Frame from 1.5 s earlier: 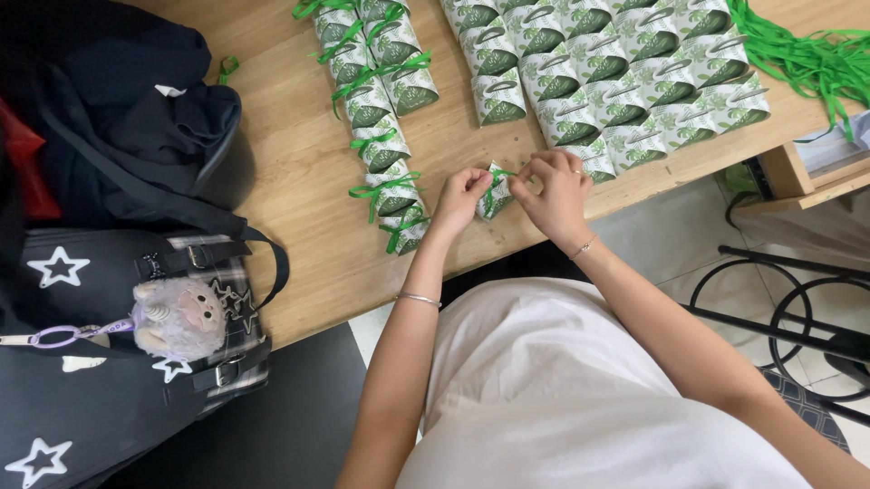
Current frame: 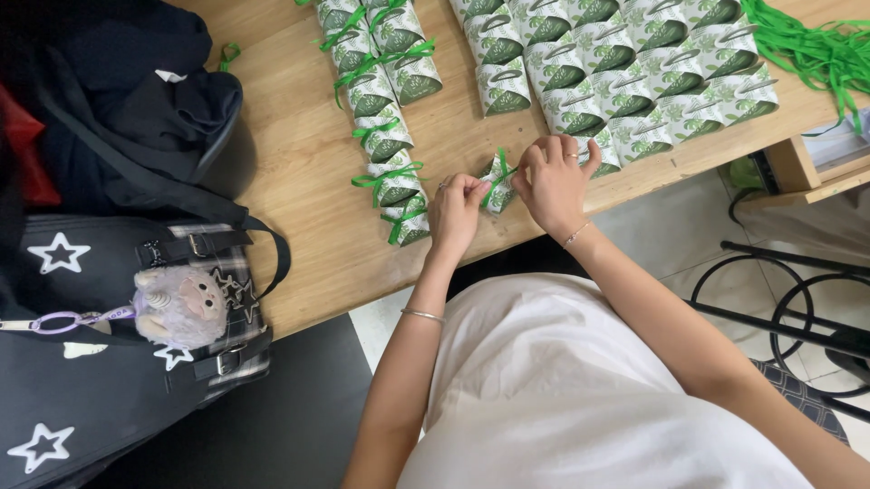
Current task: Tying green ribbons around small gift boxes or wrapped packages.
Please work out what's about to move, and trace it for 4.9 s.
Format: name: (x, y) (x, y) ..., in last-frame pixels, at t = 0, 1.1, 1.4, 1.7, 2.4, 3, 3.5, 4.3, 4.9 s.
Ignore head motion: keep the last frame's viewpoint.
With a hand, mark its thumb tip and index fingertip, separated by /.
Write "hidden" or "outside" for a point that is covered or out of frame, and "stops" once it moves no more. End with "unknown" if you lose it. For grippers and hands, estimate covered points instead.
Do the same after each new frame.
green and white patterned gift box: (498, 185) (444, 131) (424, 141) stops
green and white patterned gift box: (503, 87) (503, 87) (503, 87) (517, 114) (501, 184) (501, 184) (501, 184) (510, 192) (507, 188)
green ribbon: (499, 177) (445, 119) (423, 131) stops
green ribbon: hidden hidden hidden hidden hidden (799, 160) (753, 180) (523, 205) (510, 213)
left hand: (488, 183)/(477, 189) (433, 122)/(429, 115) (503, 136)/(502, 92) (513, 113)/(507, 111) (675, 150)/(658, 125) (811, 199)/(796, 129) (665, 199)/(652, 204) (508, 195)/(501, 188) (498, 185)/(494, 181)
right hand: (518, 173)/(524, 166) (579, 212)/(580, 208) (619, 204)/(619, 199) (723, 157)/(725, 153) (848, 65)/(854, 59) (845, 146)/(833, 151) (853, 159)/(829, 165) (538, 180)/(540, 180) (515, 193)/(510, 191)

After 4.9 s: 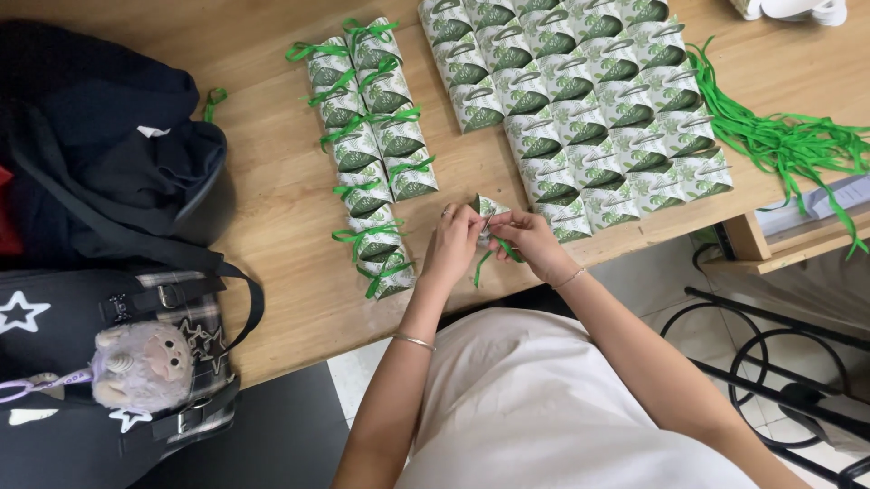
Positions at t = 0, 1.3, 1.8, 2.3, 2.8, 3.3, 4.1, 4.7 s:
green and white patterned gift box: (489, 221) (498, 215) (500, 216) (501, 217) (502, 216) (509, 199) (496, 201) (474, 197)
green ribbon: (492, 247) (511, 205) (524, 172) (517, 187) (516, 192) (518, 193) (496, 193) (477, 194)
left hand: (481, 220)/(477, 217) (490, 189)/(490, 181) (515, 186)/(514, 179) (513, 190)/(504, 173) (515, 195)/(507, 187) (503, 191)/(496, 185) (380, 190)/(374, 191) (439, 211)/(426, 186)
right hand: (497, 228)/(493, 226) (553, 216)/(536, 199) (534, 185)/(522, 199) (522, 202)/(522, 172) (522, 209)/(523, 200) (518, 204)/(513, 211) (612, 199)/(618, 203) (535, 185)/(549, 162)

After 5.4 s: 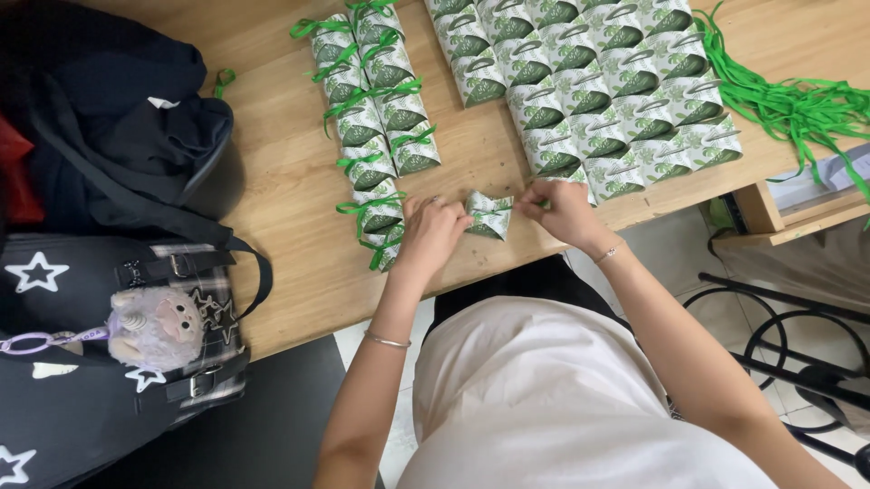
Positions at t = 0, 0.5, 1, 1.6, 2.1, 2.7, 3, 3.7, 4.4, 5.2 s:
green and white patterned gift box: (489, 215) (495, 222) (505, 222) (509, 222) (504, 223) (509, 218) (507, 225) (506, 216) (519, 223) (455, 207)
green and white patterned gift box: (480, 79) (480, 79) (480, 79) (480, 79) (480, 79) (480, 79) (480, 79) (480, 79) (480, 79) (532, 96)
green ribbon: (489, 211) (500, 206) (517, 196) (520, 204) (503, 218) (511, 206) (512, 207) (507, 213) (519, 218) (462, 203)
left hand: (469, 216)/(461, 216) (488, 204)/(498, 199) (510, 204)/(512, 192) (519, 205)/(510, 201) (508, 203)/(495, 196) (500, 209)/(497, 209) (504, 209)/(506, 212) (483, 209)/(473, 201) (513, 226)/(506, 216) (517, 119)/(512, 91)
right hand: (521, 206)/(527, 205) (516, 195)/(509, 196) (526, 202)/(522, 193) (521, 204)/(518, 198) (513, 214)/(508, 195) (534, 206)/(542, 196) (516, 218)/(517, 216) (545, 210)/(551, 217) (556, 229)/(557, 228) (598, 264)/(595, 255)

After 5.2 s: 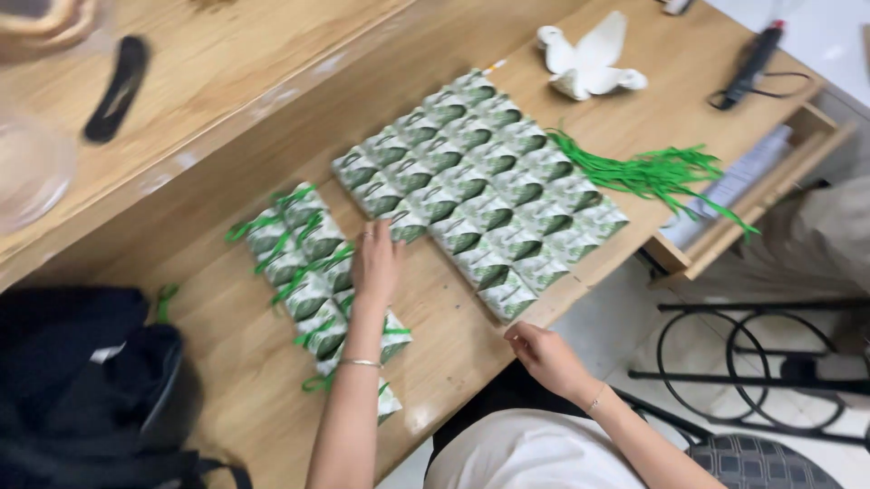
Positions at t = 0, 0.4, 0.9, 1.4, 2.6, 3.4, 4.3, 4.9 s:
green and white patterned gift box: (404, 224) (402, 225) (433, 319) (472, 226) (425, 302) stops
green ribbon: hidden hidden hidden hidden (521, 206) (480, 286) (455, 336) (428, 313)
left hand: (402, 243)/(389, 223) (399, 225)/(390, 223) (423, 319)/(418, 318) (474, 224)/(464, 227) (489, 254)/(521, 257) (492, 323)/(488, 326) (422, 314)/(415, 308) (405, 317)/(399, 317)
right hand: (518, 343)/(512, 335) (556, 348)/(553, 342) (637, 219)/(638, 214) (630, 173)/(630, 167) (549, 248)/(535, 257) (475, 271)/(464, 275) (434, 308)/(427, 309) (433, 309)/(424, 305)

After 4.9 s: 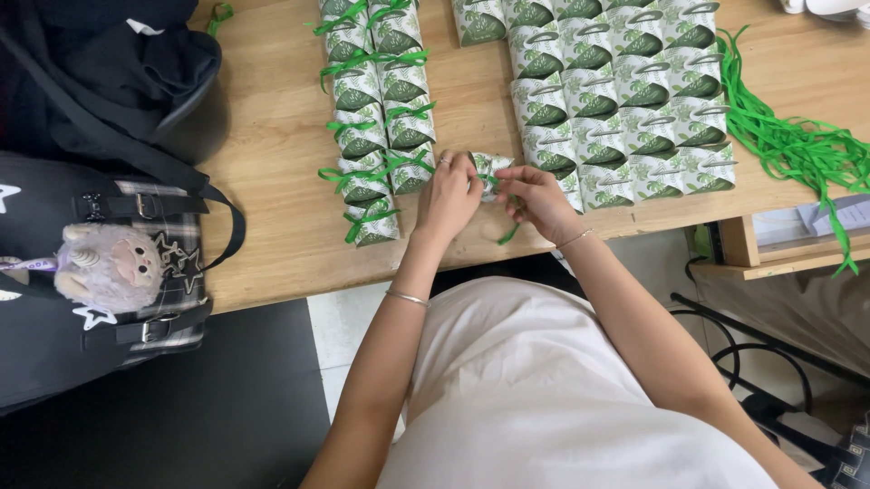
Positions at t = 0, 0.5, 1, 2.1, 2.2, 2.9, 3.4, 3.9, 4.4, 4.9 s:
green ribbon: (498, 185) (508, 159) (509, 144) (515, 131) (516, 130) (514, 133) (501, 142) (500, 150) (488, 158) (498, 165)
left hand: (476, 176)/(469, 174) (453, 138)/(459, 139) (493, 148)/(492, 133) (505, 143)/(507, 136) (506, 141)/(510, 135) (513, 133)/(517, 125) (510, 145)/(491, 129) (494, 140)/(484, 119) (425, 133)/(410, 120) (387, 175)/(386, 167)
right hand: (504, 184)/(496, 176) (550, 152)/(537, 146) (540, 137)/(526, 132) (532, 132)/(526, 128) (531, 132)/(527, 130) (528, 135)/(522, 132) (518, 152)/(515, 126) (523, 154)/(533, 143) (569, 167)/(567, 176) (630, 149)/(635, 166)

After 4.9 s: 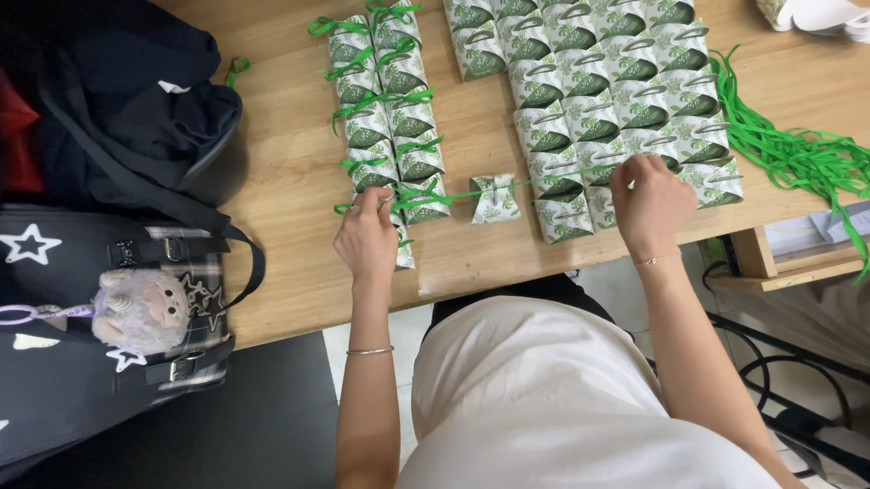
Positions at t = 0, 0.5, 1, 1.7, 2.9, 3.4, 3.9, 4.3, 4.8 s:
green and white patterned gift box: (495, 198) (498, 193) (499, 198) (499, 213) stops
green ribbon: (492, 189) (498, 187) (501, 195) (508, 194) (505, 191) (502, 195) (497, 194) (494, 212) (499, 209)
left hand: (387, 204)/(386, 197) (414, 210)/(403, 195) (486, 201)/(483, 197) (491, 196)/(501, 191) (509, 203)/(495, 198) (510, 204)/(498, 178) (504, 194)/(493, 195) (502, 198)/(490, 201) (507, 194)/(496, 193)
right hand: (618, 166)/(625, 181) (608, 175)/(625, 162) (518, 204)/(520, 199) (526, 180)/(515, 188) (515, 188)/(512, 180) (510, 197)/(503, 193) (509, 205)/(505, 190) (506, 203)/(501, 193) (512, 198)/(513, 194)

